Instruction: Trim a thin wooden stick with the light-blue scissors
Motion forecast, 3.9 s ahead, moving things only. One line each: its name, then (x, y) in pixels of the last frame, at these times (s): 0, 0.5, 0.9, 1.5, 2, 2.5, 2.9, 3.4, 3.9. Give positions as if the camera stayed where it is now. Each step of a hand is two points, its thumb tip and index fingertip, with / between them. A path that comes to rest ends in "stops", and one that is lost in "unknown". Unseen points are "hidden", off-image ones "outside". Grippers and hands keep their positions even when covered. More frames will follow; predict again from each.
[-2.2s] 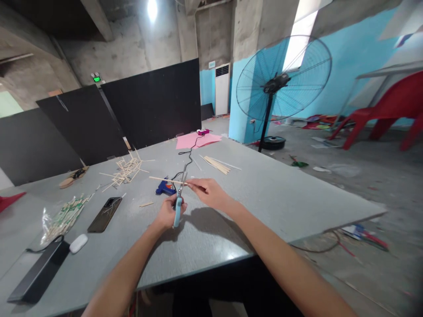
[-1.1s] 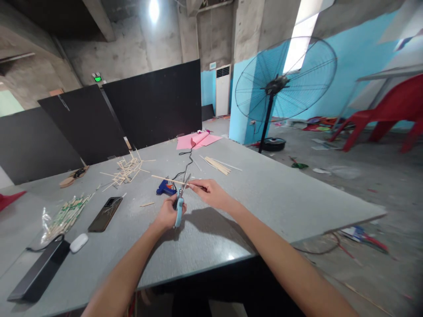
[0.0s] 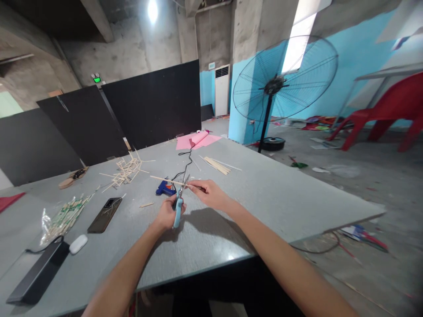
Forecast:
light-blue scissors: (179, 202) (178, 202) (177, 202) (178, 202) (177, 203) (180, 208) (178, 207) (175, 208) (176, 210)
thin wooden stick: (171, 180) (169, 180) (170, 180) (169, 180) (167, 183) (170, 194) (166, 195) (161, 198) (159, 198)
left hand: (188, 207)/(182, 206) (187, 207)/(181, 207) (186, 208)/(181, 207) (184, 209)/(181, 207) (184, 209)/(182, 207) (183, 216)/(182, 213) (184, 213)/(181, 213) (181, 210)/(181, 210) (185, 218)/(182, 208)
right hand: (189, 187)/(183, 191) (188, 187)/(182, 191) (188, 187)/(181, 190) (188, 187)/(181, 190) (186, 188)/(185, 195) (189, 198)/(192, 206) (183, 199)/(189, 205) (178, 197)/(183, 205) (178, 198)/(184, 204)

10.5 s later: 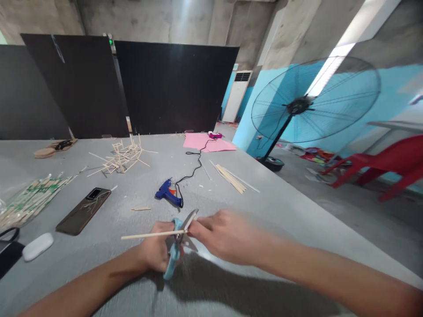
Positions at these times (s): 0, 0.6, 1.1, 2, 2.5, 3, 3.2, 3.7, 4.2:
light-blue scissors: (178, 240) (177, 245) (177, 250) (179, 251) (179, 247) (177, 250) (180, 247) stops
thin wooden stick: (155, 234) (157, 242) (162, 244) (159, 241) (151, 243) (151, 252) (155, 250) (157, 248) (164, 236)
left hand: (182, 253)/(179, 248) (189, 251)/(182, 251) (189, 261)/(177, 249) (188, 261)/(177, 250) (188, 259)/(176, 247) (190, 261)/(191, 239) (190, 265)/(196, 227) (190, 267)/(196, 225) (191, 264)/(196, 226)
right hand: (200, 230)/(192, 233) (197, 237)/(198, 249) (199, 236)/(222, 262) (200, 241)/(212, 257) (203, 242)/(190, 239) (203, 239)/(195, 240) (206, 240)/(199, 244) (208, 242)/(201, 246) (205, 242)/(216, 264)

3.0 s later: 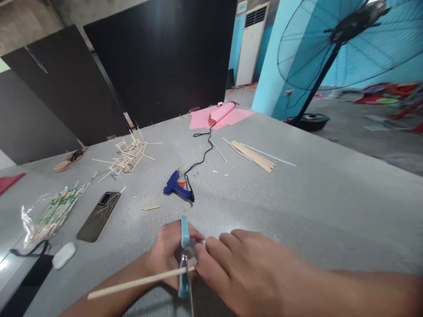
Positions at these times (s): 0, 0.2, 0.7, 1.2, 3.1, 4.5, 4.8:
thin wooden stick: (141, 282) (146, 279) (148, 278) (155, 260) (154, 255) (148, 266) (151, 277)
left hand: (201, 276)/(202, 245) (201, 283)/(204, 233) (198, 289)/(203, 230) (203, 277)/(205, 231) unknown
right hand: (209, 256)/(200, 256) (214, 258)/(205, 261) (215, 262)/(207, 265) (209, 265)/(229, 295) (210, 250)/(206, 254) (199, 261)/(205, 264) (208, 266)/(224, 298)

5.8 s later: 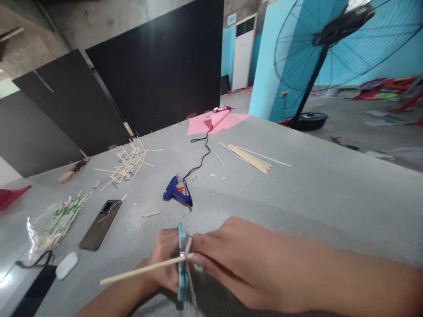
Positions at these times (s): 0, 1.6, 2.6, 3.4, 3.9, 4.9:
light-blue scissors: hidden (187, 265) hidden (190, 262) (189, 259) (190, 256)
thin wooden stick: (146, 269) (152, 283) (155, 256) (156, 263) (158, 256) (162, 249)
right hand: (197, 258)/(202, 268) (206, 263)/(216, 284) (212, 248)/(203, 240) (203, 265)/(227, 291) (220, 261)/(206, 262) (226, 261)/(215, 268)

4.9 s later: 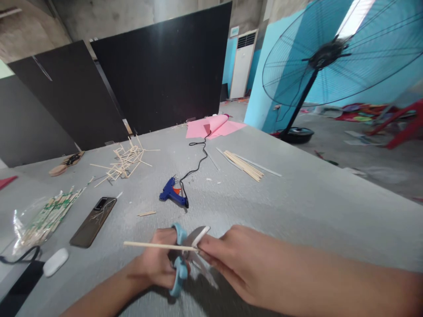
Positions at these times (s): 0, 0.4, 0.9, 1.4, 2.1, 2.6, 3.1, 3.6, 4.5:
light-blue scissors: (186, 255) (186, 257) (182, 257) (184, 266) (185, 259) (182, 262) (182, 258) (184, 260) (184, 249)
thin wooden stick: (161, 247) (161, 252) (152, 255) (149, 284) (156, 259) (148, 269) (150, 257) (153, 262) (160, 261)
left hand: (187, 264)/(179, 259) (186, 271)/(177, 260) (187, 266)/(176, 258) (198, 285)/(185, 264) (191, 272)/(198, 240) (191, 278)/(195, 246) (189, 269)/(192, 247) (191, 269)/(192, 243) (186, 267)/(192, 245)
right hand: (222, 261)/(211, 267) (218, 258)/(209, 264) (204, 248)/(198, 243) (202, 271)/(204, 292) (214, 269)/(210, 278) (210, 271)/(200, 272) (208, 256)/(193, 258) (209, 261)/(199, 267) (210, 259)/(201, 265)

